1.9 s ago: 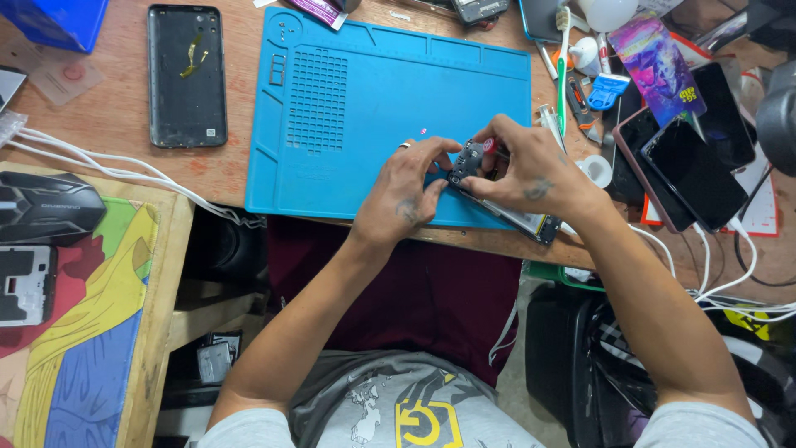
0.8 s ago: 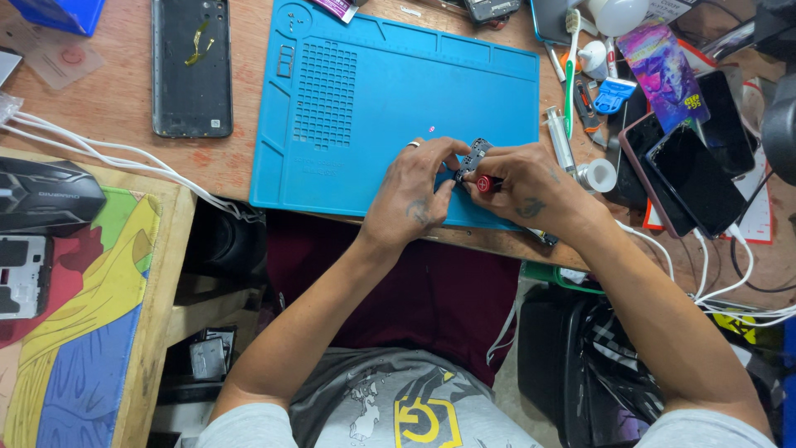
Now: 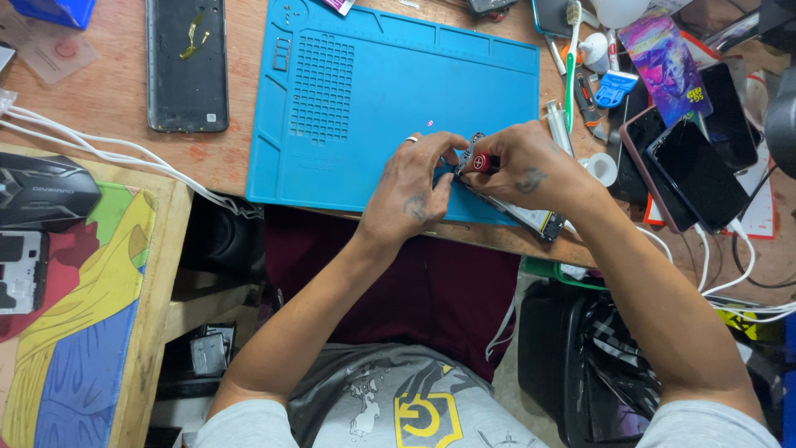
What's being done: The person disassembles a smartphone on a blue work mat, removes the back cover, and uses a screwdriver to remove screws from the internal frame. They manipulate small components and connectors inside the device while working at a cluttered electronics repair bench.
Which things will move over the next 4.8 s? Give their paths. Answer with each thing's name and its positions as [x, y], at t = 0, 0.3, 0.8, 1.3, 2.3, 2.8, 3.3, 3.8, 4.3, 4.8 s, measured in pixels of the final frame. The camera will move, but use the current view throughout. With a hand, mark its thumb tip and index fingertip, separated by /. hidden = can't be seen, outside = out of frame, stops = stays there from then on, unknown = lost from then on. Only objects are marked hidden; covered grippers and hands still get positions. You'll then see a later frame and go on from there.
opened smartphone with exposed battery: [510, 202] [509, 199] [508, 201] [511, 202] [506, 200] [505, 199] [507, 184] [526, 186] [557, 166] [555, 169]
precision screwdriver with red cap: [483, 163] [487, 160] [487, 160] [488, 163] [471, 172] [476, 167] [521, 144] [545, 143] [597, 127] [594, 125]
left hand: [448, 178]/[464, 147] [452, 175]/[461, 150] [452, 172]/[462, 148] [455, 176]/[463, 151] [456, 177]/[462, 151] [448, 170]/[459, 144] [496, 249]/[472, 197] [504, 236]/[471, 188] [526, 140]/[538, 140] [521, 134]/[533, 138]
right hand: [466, 180]/[468, 169] [470, 181]/[468, 170] [470, 180]/[467, 165] [475, 181]/[471, 169] [471, 186]/[478, 182] [473, 183]/[473, 172] [487, 197]/[511, 138] [516, 172]/[529, 165] [562, 145]/[558, 129] [556, 144]/[543, 99]

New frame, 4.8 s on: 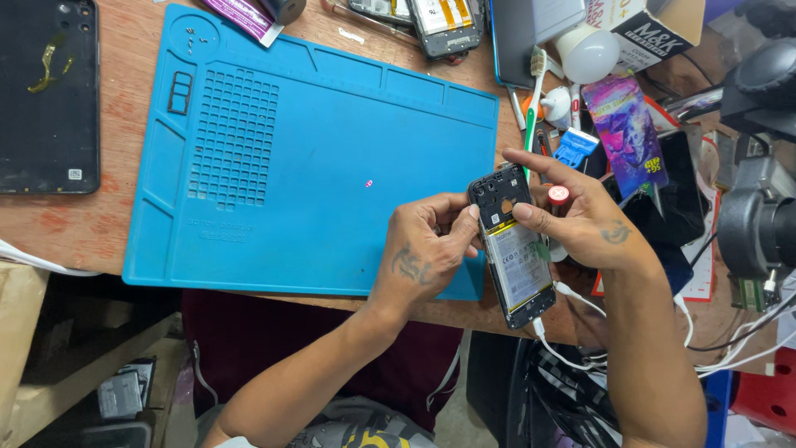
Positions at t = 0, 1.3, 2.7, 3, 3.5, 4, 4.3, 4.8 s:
opened smartphone with exposed battery: [512, 246] [504, 244] [473, 251] [475, 250] [460, 242] stops
precision screwdriver with red cap: [558, 198] [547, 204] [473, 210] [473, 211] [426, 106] outside outside [358, 123]
left hand: [478, 205]/[492, 206] [469, 214]/[481, 212] [417, 266]/[414, 227] [416, 268]/[410, 232] [365, 246]/[351, 197] [225, 169]/[222, 141] [223, 166]/[220, 142] [271, 166]/[249, 130]
right hand: [515, 215]/[507, 154] [507, 225]/[505, 159] [451, 250]/[451, 202] [449, 250]/[451, 201] [370, 88]/[376, 62] outside outside [350, 119]/[397, 103]

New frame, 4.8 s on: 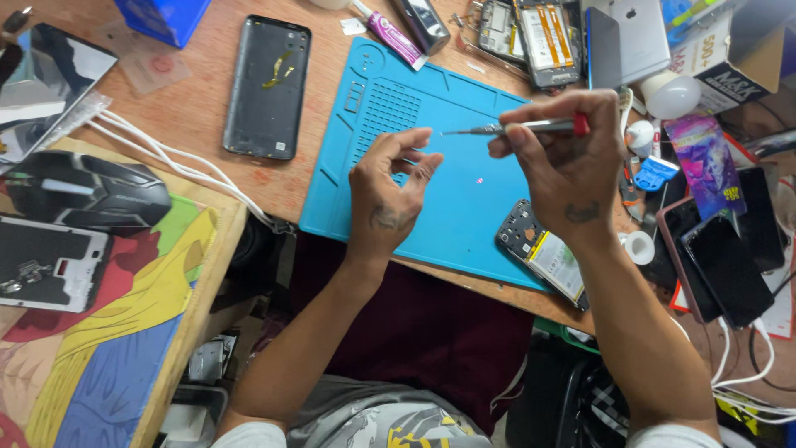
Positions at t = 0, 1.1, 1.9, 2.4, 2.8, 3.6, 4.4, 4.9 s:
precision screwdriver with red cap: [519, 127] [616, 222] [605, 232] [604, 239] [622, 253] [621, 254] [605, 259] [573, 252]
left hand: [441, 155]/[429, 130] [514, 220]/[528, 214] [517, 230]/[528, 226] [528, 237]/[529, 233] [534, 239]/[528, 234] [532, 247]/[526, 242] [529, 257]/[535, 248] [484, 236]/[513, 223]
right hand: [515, 123]/[550, 115] [606, 224]/[647, 209] [603, 236]/[640, 216] [588, 240]/[634, 219] [606, 252]/[655, 235] [611, 255]/[658, 242] [578, 260]/[628, 237] [552, 252]/[586, 228]

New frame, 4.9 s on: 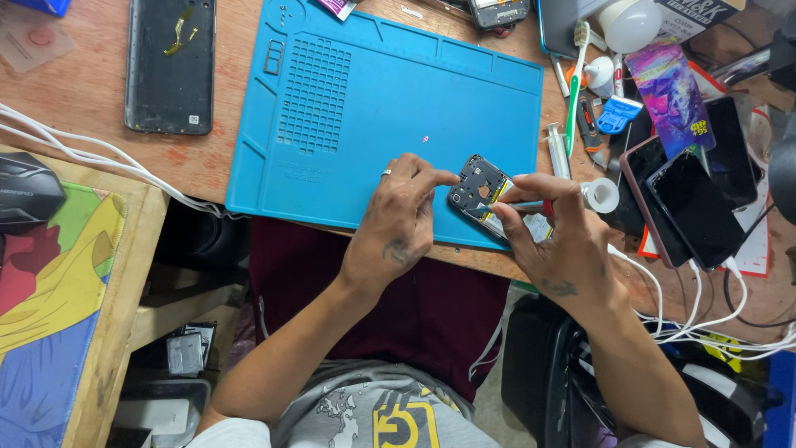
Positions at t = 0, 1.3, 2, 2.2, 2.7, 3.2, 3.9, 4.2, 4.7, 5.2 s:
precision screwdriver with red cap: [516, 207] [513, 212] [514, 215] [512, 214] [506, 205] hidden hidden hidden hidden [343, 22]
left hand: [425, 199]/[454, 181] [448, 211]/[447, 205] [448, 211]/[446, 205] [447, 210]/[446, 204] [441, 201]/[446, 192] [444, 194]/[451, 185] [452, 188]/[458, 179] [441, 16]/[437, 14] outside [200, 63]/[198, 50]
right hand: [497, 209]/[527, 178] [502, 217]/[533, 199] [506, 218]/[534, 202] [504, 219]/[531, 202] [491, 221]/[511, 173] [469, 211]/[497, 198] [493, 203]/[509, 190] [475, 276]/[471, 248] [412, 274]/[405, 214] [327, 18]/[352, 3]

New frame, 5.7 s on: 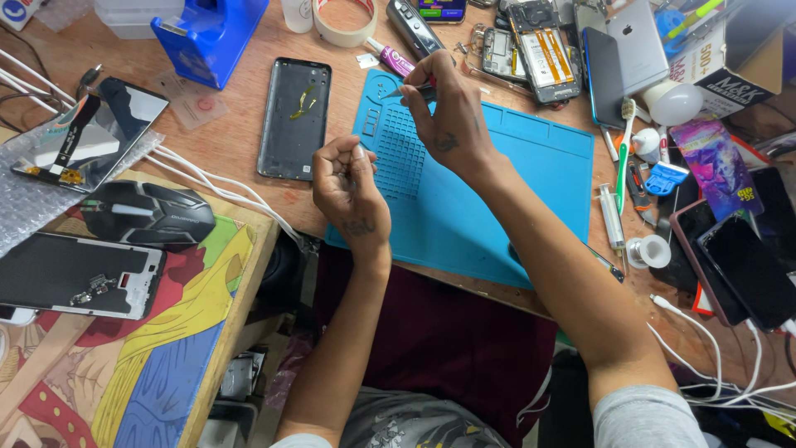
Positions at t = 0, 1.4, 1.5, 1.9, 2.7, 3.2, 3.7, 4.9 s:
precision screwdriver with red cap: [414, 91] [587, 211] [589, 214] [588, 224] [568, 245] [564, 245] [568, 247] [559, 245]
left hand: [356, 149]/[358, 140] [510, 216]/[508, 210] [510, 218]/[510, 213] [514, 231]/[514, 227] [492, 239]/[515, 229] [486, 240]/[514, 230] [482, 243]/[512, 230] [485, 251]/[509, 244]
right hand: [404, 86]/[416, 79] [581, 214]/[609, 198] [580, 217]/[608, 200] [573, 223]/[602, 209] [548, 251]/[569, 233] [541, 241]/[550, 220] [545, 242]/[558, 233] [535, 254]/[557, 236]

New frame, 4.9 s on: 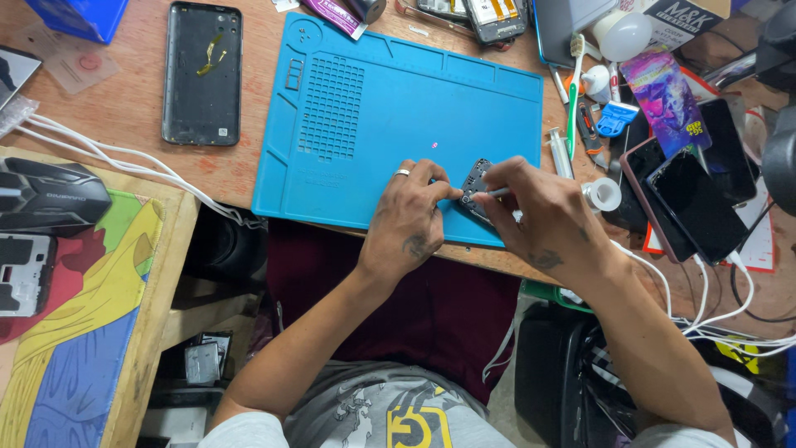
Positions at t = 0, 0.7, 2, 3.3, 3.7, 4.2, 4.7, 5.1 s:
precision screwdriver with red cap: [498, 192] [356, 17] [482, 125] [505, 157] [523, 173] [549, 187] [543, 186] [537, 184]
left hand: [429, 206]/[454, 196] [391, 174]/[395, 145] [414, 150]/[406, 130] [437, 173]/[434, 166] [452, 195]/[451, 156] [441, 184]/[448, 166] [439, 181]/[449, 166] [435, 178]/[445, 166]
right hand: [473, 203]/[495, 182] [341, 19]/outside [480, 125]/[506, 99] [490, 162]/[523, 131] [506, 178]/[541, 148] [533, 190]/[555, 161] [526, 185]/[543, 163] [520, 185]/[537, 161]

